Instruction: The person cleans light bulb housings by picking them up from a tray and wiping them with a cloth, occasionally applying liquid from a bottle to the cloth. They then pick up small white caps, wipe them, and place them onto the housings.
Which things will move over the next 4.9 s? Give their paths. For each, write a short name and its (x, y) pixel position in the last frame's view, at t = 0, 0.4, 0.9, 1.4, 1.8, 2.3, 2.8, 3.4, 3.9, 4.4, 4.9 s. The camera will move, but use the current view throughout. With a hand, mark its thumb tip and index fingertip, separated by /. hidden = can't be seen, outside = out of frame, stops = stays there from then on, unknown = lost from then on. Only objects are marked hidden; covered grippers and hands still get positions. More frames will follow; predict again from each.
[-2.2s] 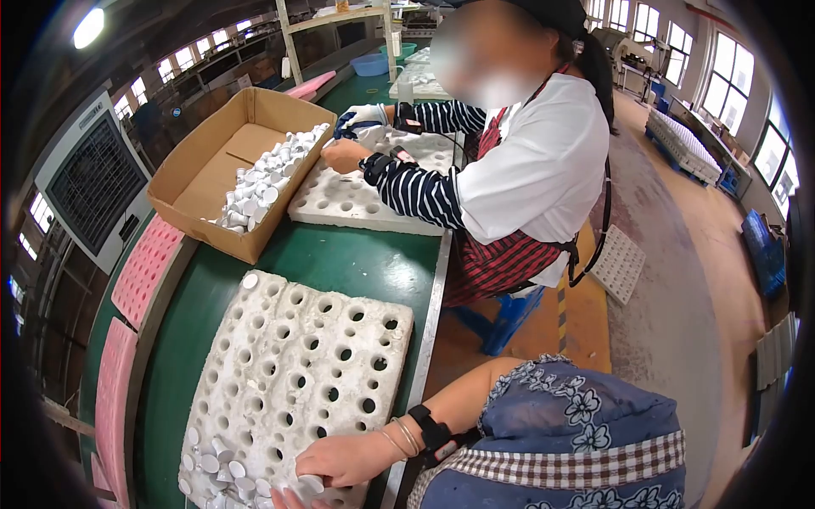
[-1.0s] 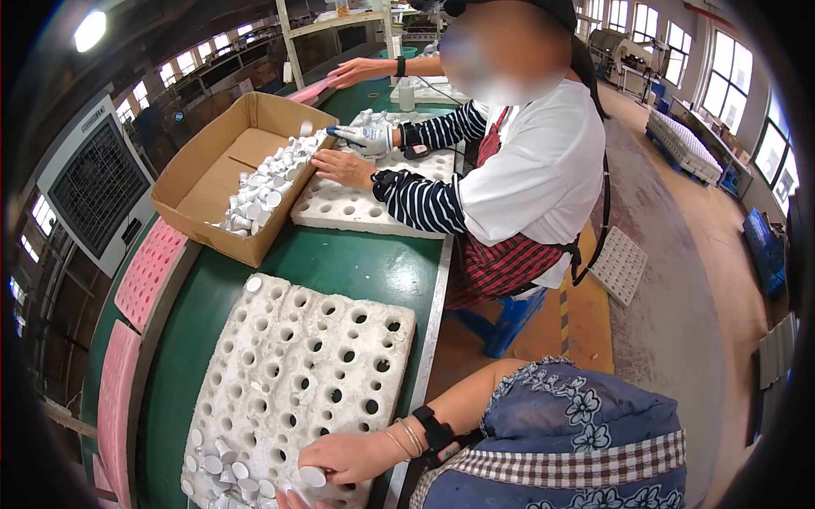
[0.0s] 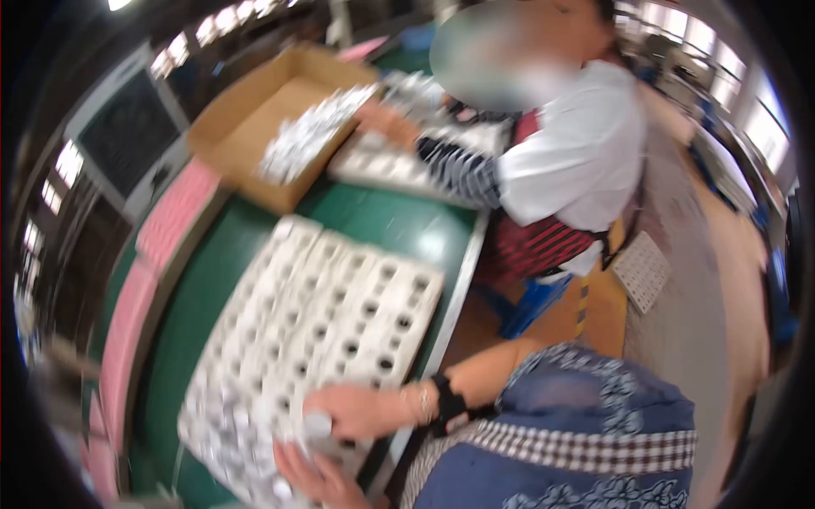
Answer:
white light bulb housing: (317, 425) (320, 410) (325, 396) (331, 405) (322, 420) (306, 470) (304, 504) (320, 419) stops
small white wiping cloth: (295, 445) (297, 455) (303, 441) (296, 449) outside outside outside (292, 444) (284, 450) (293, 437) (286, 453)
left hand: (311, 454)/(289, 441) (313, 467)/(290, 449) (321, 454)/(295, 438) (317, 462)/(286, 448) outside outside outside (308, 457)/(278, 441) (302, 464)/(273, 446) (308, 453)/(280, 434) unknown
right hand: (328, 431)/(312, 418) (326, 423)/(311, 416) (323, 416)/(317, 403) (326, 420)/(322, 412) (317, 434)/(312, 427) (314, 477)/(286, 477) (312, 506)/outside (319, 435)/(295, 422) (313, 438)/(288, 427) (311, 431)/(292, 417) (321, 436)/(292, 423)

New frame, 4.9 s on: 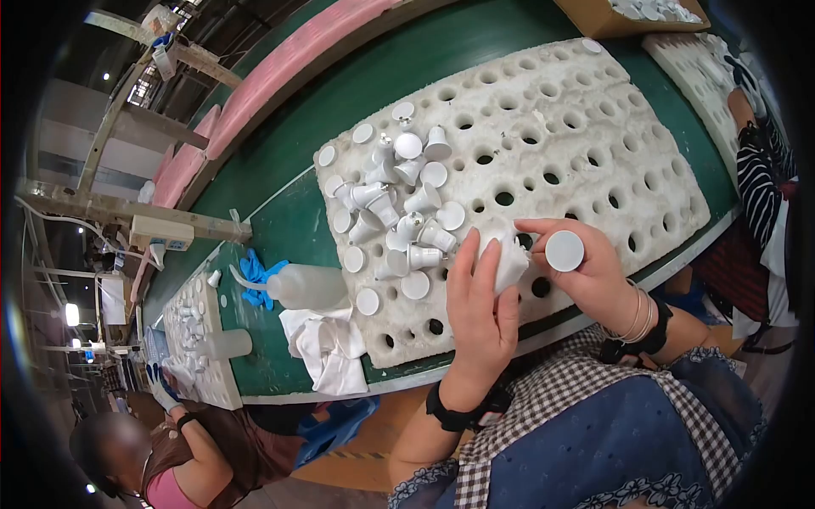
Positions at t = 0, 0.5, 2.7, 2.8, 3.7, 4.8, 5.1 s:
white light bulb housing: (564, 251) (536, 264) hidden hidden (527, 273) (529, 260) (531, 260)
small white wiping cloth: (495, 259) (468, 272) hidden hidden (478, 277) (462, 252) (472, 244)
right hand: (547, 267)/(529, 228) (523, 279)/(501, 243) unknown

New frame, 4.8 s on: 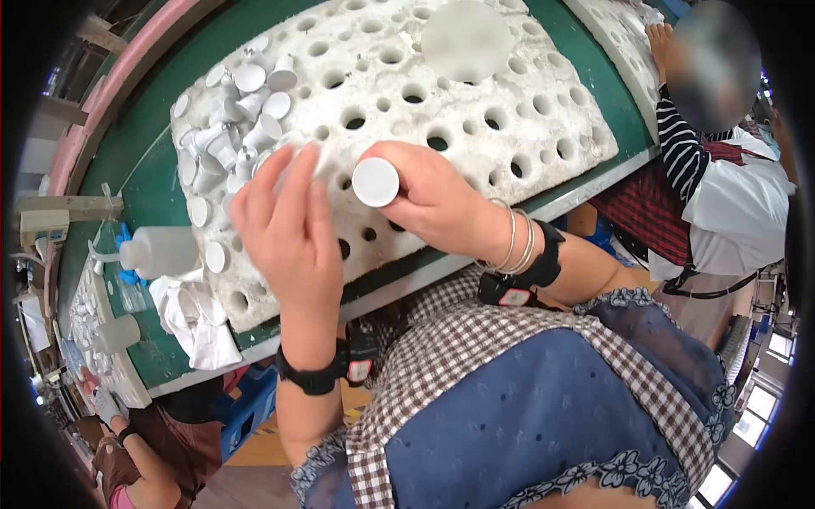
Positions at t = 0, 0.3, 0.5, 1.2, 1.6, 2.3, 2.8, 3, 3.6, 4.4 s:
white light bulb housing: (376, 182) (378, 183) (385, 181) (414, 175) (409, 167) (418, 168) (414, 182) (418, 177) (423, 169) (488, 120)
small white wiping cloth: (287, 178) (298, 168) (364, 187) (361, 190) (353, 188) (313, 189) (365, 176) (319, 186) (335, 198) (382, 164)
left hand: (323, 184)/(323, 152) (333, 194)/(333, 159) (357, 209)/(363, 172) (367, 215)/(359, 169) (358, 208)/(351, 164) (345, 196)/(335, 157) (361, 202)/(371, 163) (343, 207)/(339, 167) (353, 219)/(346, 178) (394, 193)/(391, 142)
right hand: (372, 197)/(368, 179) (373, 197)/(369, 179) (376, 191)/(370, 174) (420, 200)/(395, 164) (420, 189)/(401, 151) (415, 200)/(422, 97) (411, 210)/(410, 111) (415, 207)/(407, 112) (424, 193)/(419, 112) (480, 137)/(489, 71)

